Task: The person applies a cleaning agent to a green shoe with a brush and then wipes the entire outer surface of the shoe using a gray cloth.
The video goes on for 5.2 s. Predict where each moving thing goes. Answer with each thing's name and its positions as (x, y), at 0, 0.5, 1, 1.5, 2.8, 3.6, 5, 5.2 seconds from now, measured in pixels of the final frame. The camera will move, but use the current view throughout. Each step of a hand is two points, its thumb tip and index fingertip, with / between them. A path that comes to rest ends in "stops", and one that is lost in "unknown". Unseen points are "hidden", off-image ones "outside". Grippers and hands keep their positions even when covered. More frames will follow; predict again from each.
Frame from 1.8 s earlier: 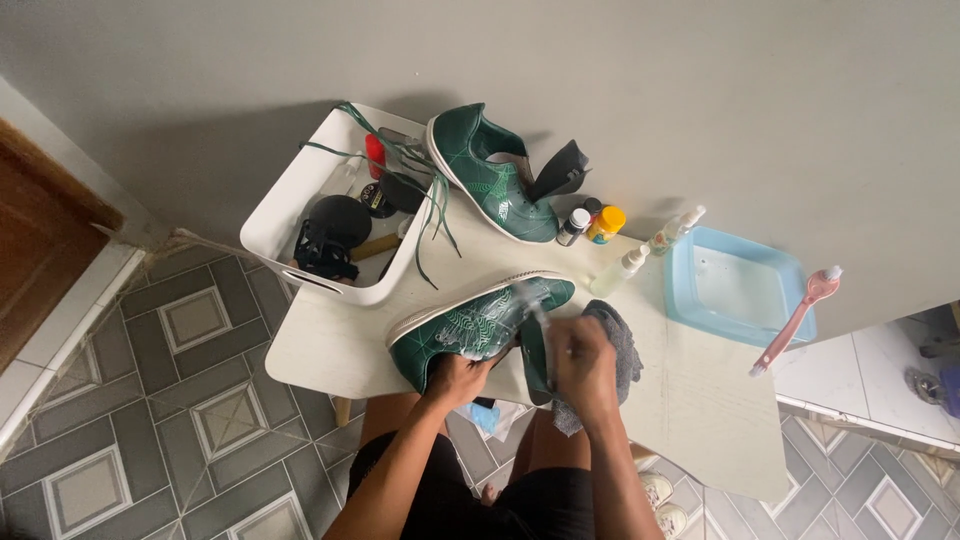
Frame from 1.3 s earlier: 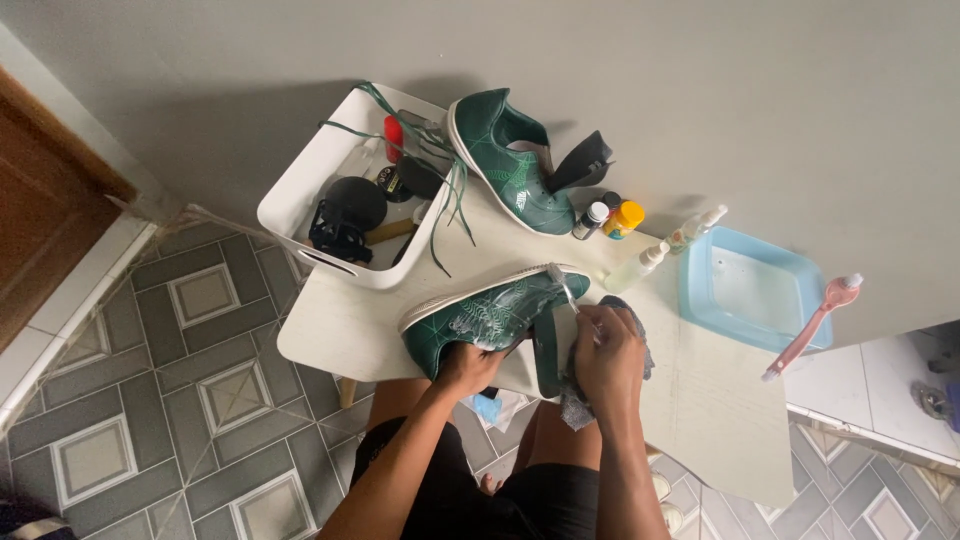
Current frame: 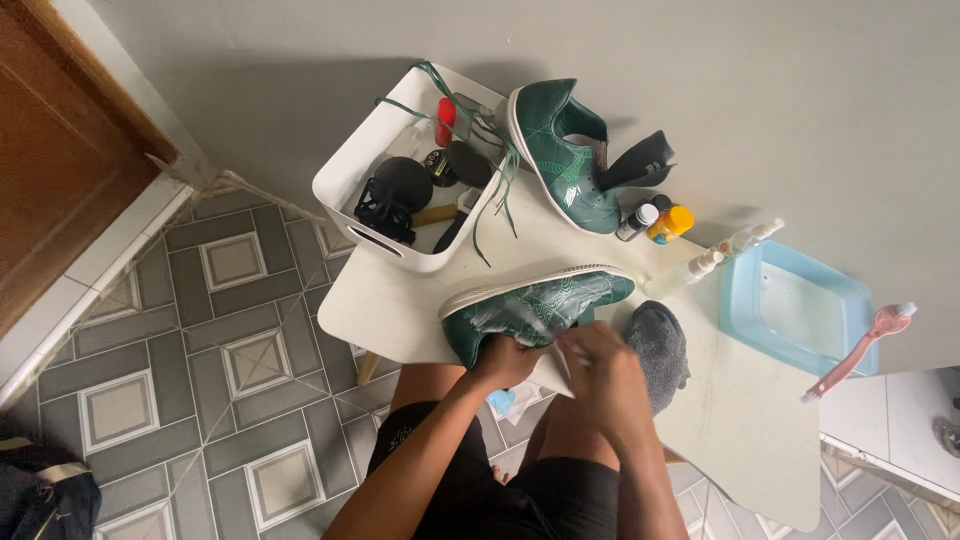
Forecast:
clear white toothbrush: (559, 345) (561, 356) (562, 362) (600, 336) (543, 335) (510, 334) (628, 303) (610, 325)
left hand: (540, 346)/(534, 357) (541, 339)/(554, 330) (533, 344)/(525, 344) (543, 334)/(542, 317) (540, 338)/(522, 362) (540, 335)/(530, 356) (562, 324)/(558, 321) (555, 332)/(554, 319)
right hand: (557, 346)/(545, 344) (577, 369)/(569, 364) (580, 385)/(570, 380) (611, 348)/(604, 344) (546, 341)/(538, 335) (533, 331)/(522, 326) (630, 323)/(624, 315) (614, 329)/(610, 322)

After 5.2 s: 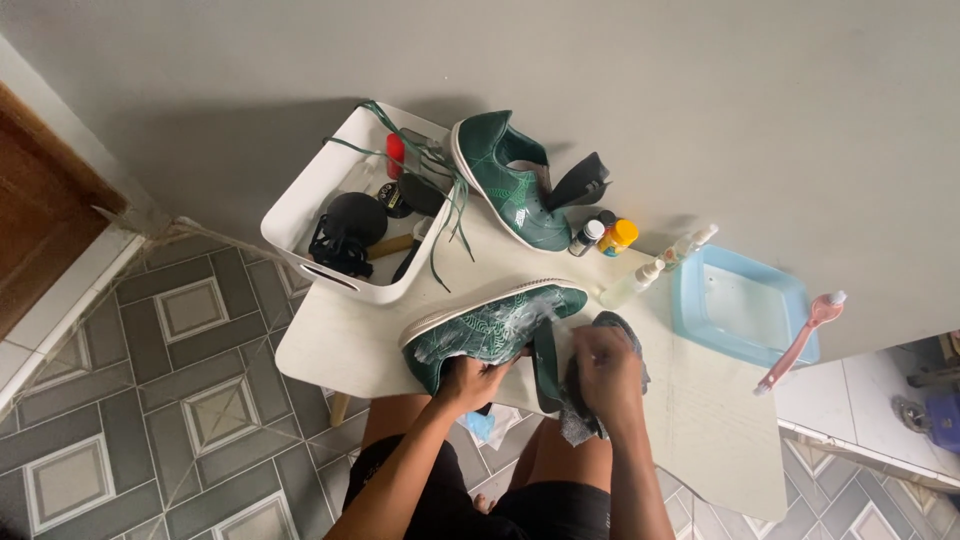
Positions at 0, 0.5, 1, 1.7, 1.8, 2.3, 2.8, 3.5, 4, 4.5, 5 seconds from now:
green sneaker: (490, 326) (494, 329) (494, 329) (500, 328) (502, 328) (519, 325) (540, 323) (555, 323) (563, 295) (561, 309) (545, 328)
clear white toothbrush: (569, 342) (538, 348) (516, 357) (516, 338) (475, 368) (487, 381) (499, 394) (523, 362) (500, 347) (513, 355) (504, 370)
left hand: (517, 354)/(516, 342) (516, 362)/(516, 349) (516, 358)/(515, 347) (513, 367)/(496, 388) (514, 365)/(494, 388) (530, 380)/(536, 372) (552, 360)/(562, 348) (575, 370)/(558, 376) (571, 375)/(553, 386) (571, 366)/(551, 379) (563, 360)/(544, 376)
right hand: (572, 345)/(569, 339) (552, 352)/(545, 343) (542, 359)/(534, 353) (522, 348)/(516, 345) (495, 370)/(486, 365) (510, 390)/(506, 380) (521, 394)/(504, 380) (539, 365)/(535, 362) (530, 332)/(525, 338) (544, 356)/(530, 349) (520, 372)/(516, 366)

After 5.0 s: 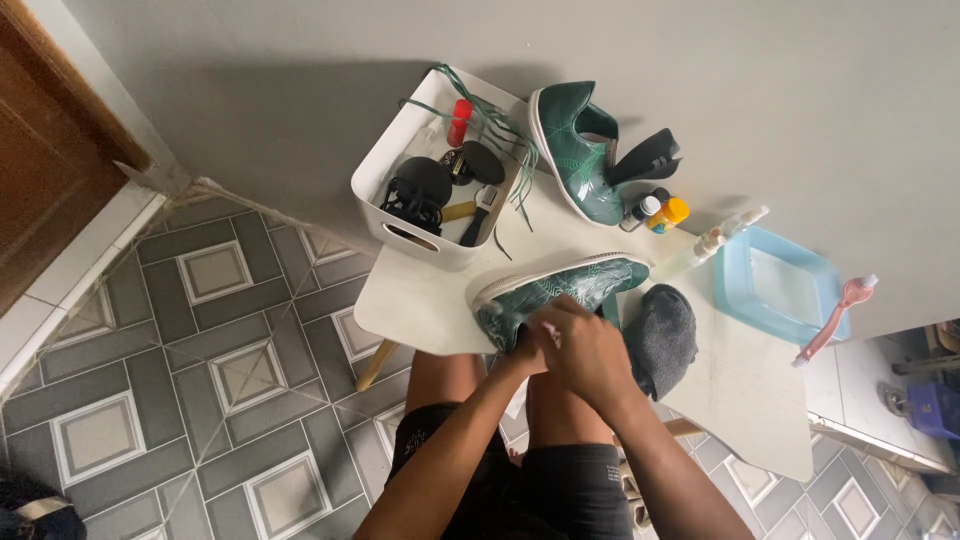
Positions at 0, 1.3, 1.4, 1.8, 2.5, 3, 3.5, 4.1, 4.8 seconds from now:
green sneaker: (558, 293) (556, 303) (560, 305) (561, 304) (552, 313) (545, 313) (521, 323) (520, 320) (530, 316)
clear white toothbrush: (526, 326) (613, 331) (651, 315) (624, 319) (648, 310) (623, 328) (632, 321) (615, 335) (609, 319)
left hand: (575, 324)/(556, 339) (569, 336)/(570, 326) (582, 329)/(581, 316) (584, 332)/(585, 321) (576, 338)/(575, 330) (564, 340)/(569, 336) (536, 353)/(542, 346) (540, 351)/(539, 338) (551, 344)/(550, 334)
right hand: (542, 328)/(537, 322) (622, 337)/(622, 334) (641, 334)/(640, 329) (636, 328)/(636, 329) (643, 320)/(641, 316) (621, 334)/(619, 337) (635, 330)/(630, 328) (616, 345)/(612, 341) (612, 334)/(606, 334)

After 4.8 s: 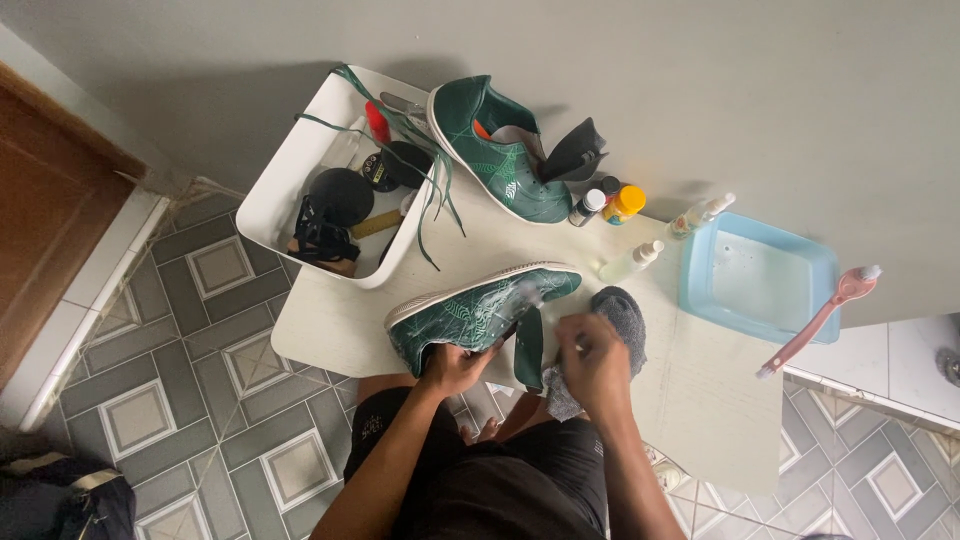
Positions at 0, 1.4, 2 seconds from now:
clear white toothbrush: (554, 318) (683, 352) (655, 330)
left hand: (500, 342)/(501, 331) (485, 412)/(487, 384) (607, 369)/(613, 360)
right hand: (557, 334)/(551, 334) (684, 377)/(688, 362) (674, 378)/(692, 365)

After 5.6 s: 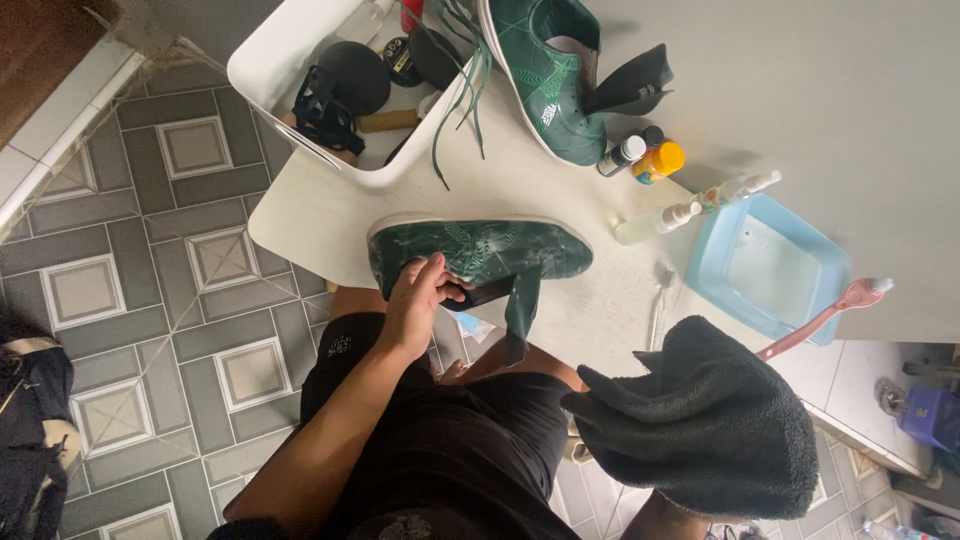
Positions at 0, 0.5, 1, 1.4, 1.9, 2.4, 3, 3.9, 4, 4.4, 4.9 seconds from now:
green sneaker: (478, 255) (525, 295) (502, 276) (498, 280) (498, 277) (485, 296) (508, 297) (505, 302) (502, 298) (519, 326) (518, 323)
gray cloth: hidden (641, 382) (559, 309) (538, 349) (526, 327) (592, 352) (436, 329) (476, 237) (466, 237) (494, 264) (481, 261)
left hand: (440, 258)/(450, 272) (501, 230)/(478, 254) (492, 238)/(507, 235) (497, 237)/(512, 231) (513, 215)/(514, 247) (471, 371)/(491, 312) (461, 370)/(459, 321) (509, 219)/(488, 185) (499, 208)/(480, 188) (516, 306)/(510, 270) (517, 285)/(494, 237)

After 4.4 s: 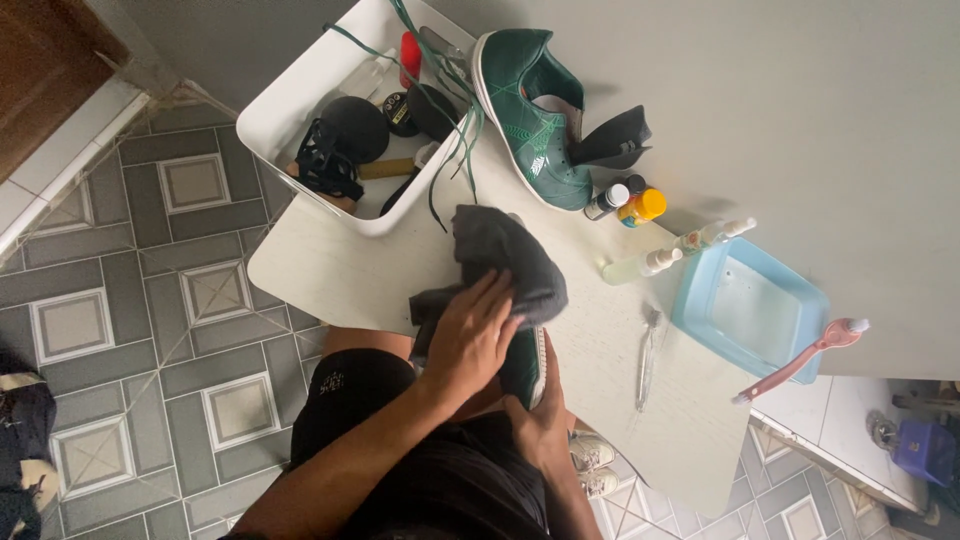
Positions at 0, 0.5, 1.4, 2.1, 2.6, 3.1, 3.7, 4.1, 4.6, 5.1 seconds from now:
green sneaker: (521, 337) (519, 334) (536, 368) (527, 311) (543, 310) (542, 315) (539, 340) (519, 311) (519, 295) (518, 310)
gray cloth: (497, 276) (484, 274) (517, 287) (385, 318) (347, 381) (316, 433) (516, 317) (479, 266) (505, 358) (471, 268)
left hand: (518, 316)/(512, 282) (519, 296)/(496, 251) (562, 322)/(550, 268) (370, 287)/(385, 287) unknown
right hand: (510, 402)/(545, 337) (503, 402)/(544, 331) (511, 405)/(552, 334) (510, 397)/(562, 330) (526, 389)/(569, 332) (522, 401)/(573, 337) (520, 401)/(567, 339) (514, 401)/(560, 339) (516, 398)/(550, 340) (515, 396)/(557, 337)

